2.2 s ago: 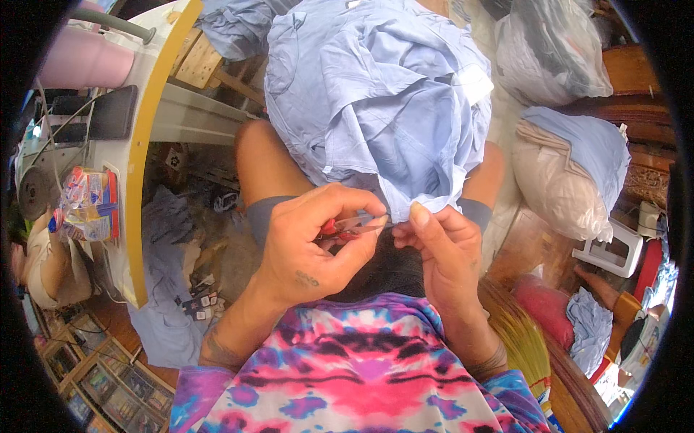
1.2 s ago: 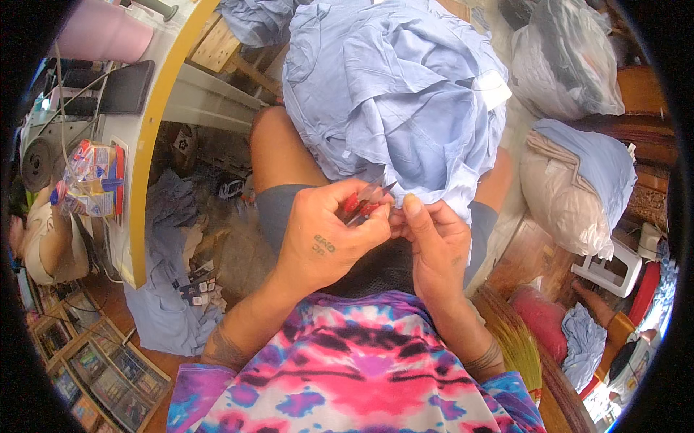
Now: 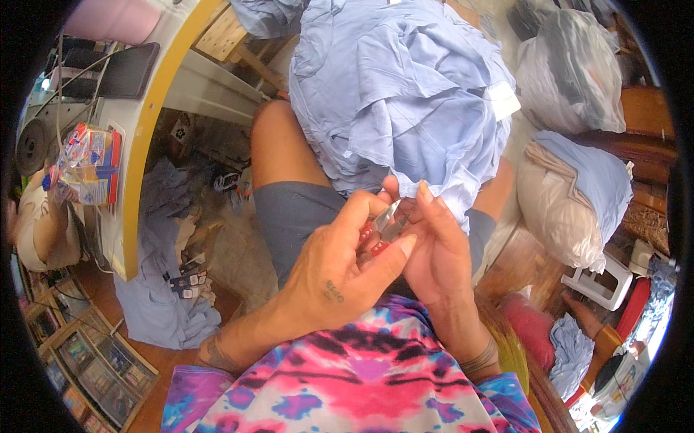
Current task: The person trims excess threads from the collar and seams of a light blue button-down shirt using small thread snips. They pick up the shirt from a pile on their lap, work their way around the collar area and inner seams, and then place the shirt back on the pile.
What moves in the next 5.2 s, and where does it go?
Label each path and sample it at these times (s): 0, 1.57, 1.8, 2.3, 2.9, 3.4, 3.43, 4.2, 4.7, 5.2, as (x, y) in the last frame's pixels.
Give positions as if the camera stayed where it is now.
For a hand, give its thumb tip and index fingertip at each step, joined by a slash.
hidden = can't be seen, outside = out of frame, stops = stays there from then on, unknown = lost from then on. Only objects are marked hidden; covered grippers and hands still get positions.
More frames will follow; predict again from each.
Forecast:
red-handled thread snips: (376, 227) (380, 216) (379, 213) (378, 206) (376, 199) (362, 194) (360, 195) (369, 224) (362, 227) (358, 223)
left hand: (400, 235)/(388, 228) (394, 226)/(395, 209) (392, 224)/(391, 205) (387, 213)/(387, 199) (404, 206)/(402, 189) (393, 193)/(393, 194) (392, 195)/(391, 195) (381, 236)/(375, 206) (378, 236)/(371, 212) (377, 228)/(368, 210)
right hand: (433, 188)/(410, 189) (423, 193)/(408, 183) (416, 196)/(409, 181) (409, 202)/(408, 184) (434, 199)/(421, 184) (427, 203)/(413, 193) (426, 204)/(412, 194) (414, 207)/(408, 195) (408, 204)/(397, 206) (400, 205)/(388, 205)

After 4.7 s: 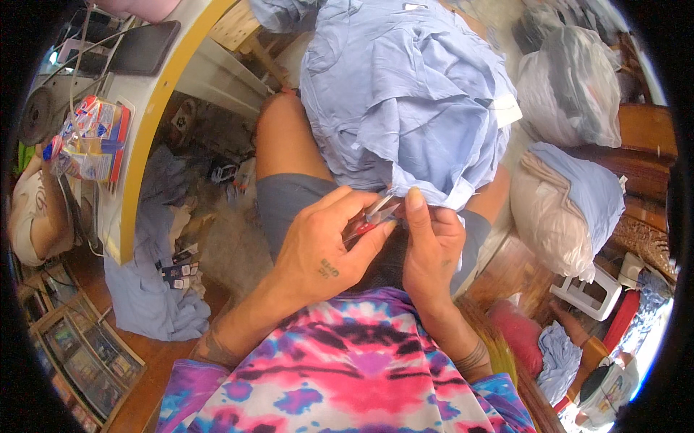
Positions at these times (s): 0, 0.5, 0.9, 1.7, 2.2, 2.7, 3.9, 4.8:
red-handled thread snips: (370, 218) (366, 214) (362, 210) (378, 208) (290, 154) (371, 196) (387, 210) (358, 177)
left hand: (385, 227)/(379, 204) (384, 219)/(376, 202) (383, 213)/(376, 201) (377, 211)/(381, 226) (281, 156)/(296, 179) (402, 195)/(397, 189) (389, 207)/(398, 193) (375, 174)/(372, 167)
right hand: (415, 198)/(403, 200) (407, 198)/(394, 198) (406, 198)/(392, 195) (407, 204)/(399, 198) (438, 200)/(429, 195) (430, 204)/(420, 198) (421, 205)/(414, 203) (425, 208)/(413, 206)

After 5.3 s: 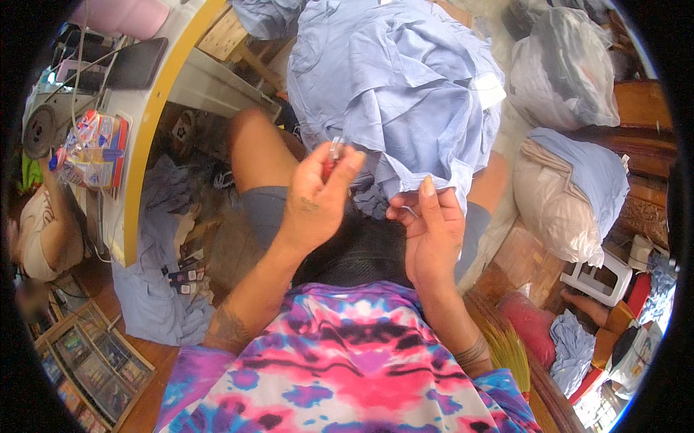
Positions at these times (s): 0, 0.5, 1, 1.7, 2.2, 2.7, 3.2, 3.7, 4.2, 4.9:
light blue button-down shirt: (414, 105) (433, 102) (430, 89) (431, 47) (405, 88) (414, 70) (411, 83) (409, 80) (406, 88) (401, 90)
red-handled thread snips: (332, 158) (349, 186) (392, 185) (335, 96) (298, 179) (349, 148) (336, 155) (335, 139) (329, 188) (342, 204)
left hand: (358, 162)/(359, 165) (380, 186)/(371, 197) (420, 185)/(430, 159) (391, 75)/(392, 50) (336, 164)/(318, 161) (392, 138)/(397, 122) (373, 158)/(364, 148) (365, 150)/(366, 153) (372, 188)/(366, 168) (371, 211)/(360, 183)
right hand: (431, 183)/(413, 186) (447, 173)/(435, 191) (449, 150)/(451, 181) (416, 37)/(432, 74) (433, 78)/(424, 98) (428, 99)/(432, 133) (433, 124)/(432, 153) (408, 148)/(415, 179) (428, 160)/(417, 177) (412, 172)/(403, 187)

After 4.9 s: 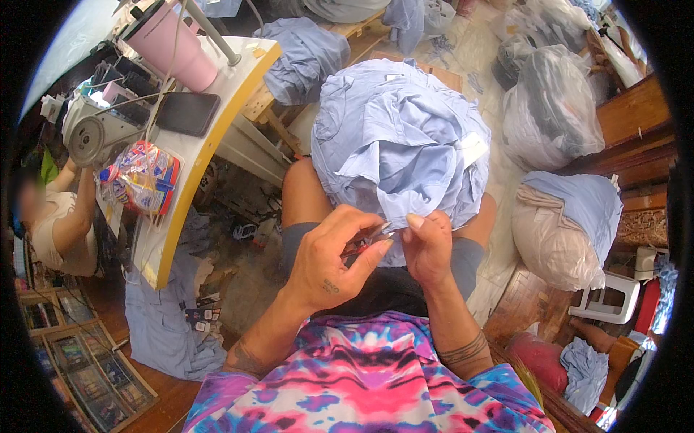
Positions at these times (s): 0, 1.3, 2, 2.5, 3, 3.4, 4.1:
light blue button-down shirt: (403, 157) (400, 160) (402, 158) (407, 155) (418, 150) stops
red-handled thread snips: (363, 240) (359, 243) (359, 247) (340, 244) (379, 227) (379, 239) (368, 228)
left hand: (384, 245)/(377, 225) (360, 234)/(371, 234) (347, 229)/(364, 232) (378, 246)/(364, 217) (401, 226)/(395, 217) (408, 238)/(403, 228) (405, 232)/(397, 212)
right hand: (414, 217)/(407, 229) (393, 222)/(379, 223) (389, 216)/(377, 223) (408, 206)/(402, 225) (418, 199)/(424, 222) (437, 214)/(444, 234) (431, 207)/(417, 213)

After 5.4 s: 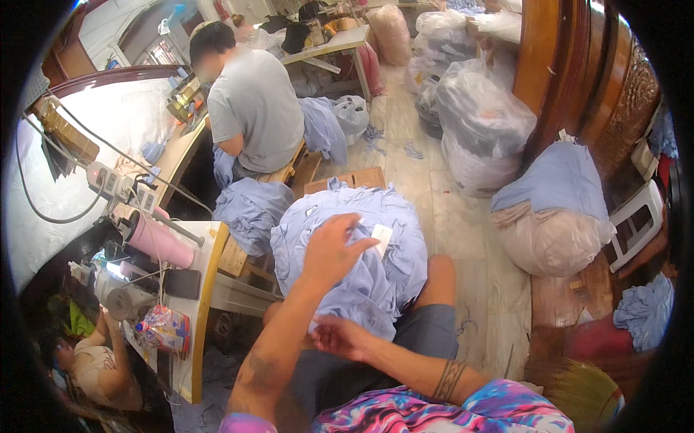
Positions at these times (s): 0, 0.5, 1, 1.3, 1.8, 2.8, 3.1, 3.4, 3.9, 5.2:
light blue button-down shirt: (358, 271) (338, 258) (326, 273) (319, 271) (324, 269) stops
red-handled thread snips: hidden (285, 194) (289, 349) (298, 347) (306, 339) (309, 350) (308, 350) (307, 349) (310, 341) (305, 350)
left hand: (371, 238)/(357, 221) (302, 196)/(298, 199) (280, 337)/(299, 330) (290, 342)/(313, 342) (297, 331)/(319, 335) (296, 337)/(322, 342) (295, 339)/(322, 345) (295, 339)/(320, 344) (304, 342)/(320, 347) (296, 344)/(314, 345)
right hand: (316, 316)/(315, 324) (321, 298)/(318, 307) (332, 317)/(328, 320) (326, 310)/(322, 315) (326, 312)/(323, 316) (325, 317)/(322, 322) (325, 320)/(322, 324) (324, 322)/(320, 324) (326, 324)/(324, 324) (318, 334)/(319, 329)

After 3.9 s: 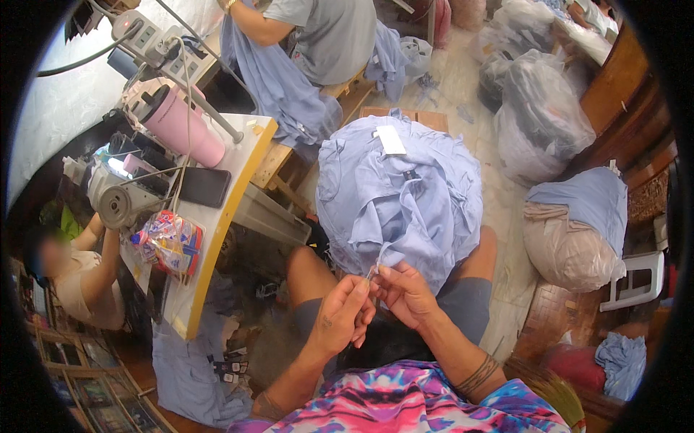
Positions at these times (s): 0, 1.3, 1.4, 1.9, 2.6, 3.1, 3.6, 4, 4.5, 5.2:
red-handled thread snips: (368, 284) (356, 294) (357, 297) (358, 291) (358, 305) (361, 297) (360, 299) (357, 298) (313, 287) (357, 306)
left hand: (363, 284)/(375, 292) (349, 284)/(366, 289) (348, 285)/(364, 287) (354, 287)/(364, 274) (347, 289)/(365, 282) (355, 296)/(362, 283) (354, 298)/(360, 289) (349, 299)/(358, 299) (312, 288)/(319, 280) (352, 305)/(359, 303)
right hand: (385, 266)/(380, 265) (375, 277)/(373, 270) (374, 278)/(373, 272) (382, 274)/(369, 276) (375, 279)/(368, 288) (373, 286)/(364, 292) (370, 290)/(362, 293) (367, 289)/(361, 294) (360, 293)/(357, 297) (374, 288)/(366, 294)

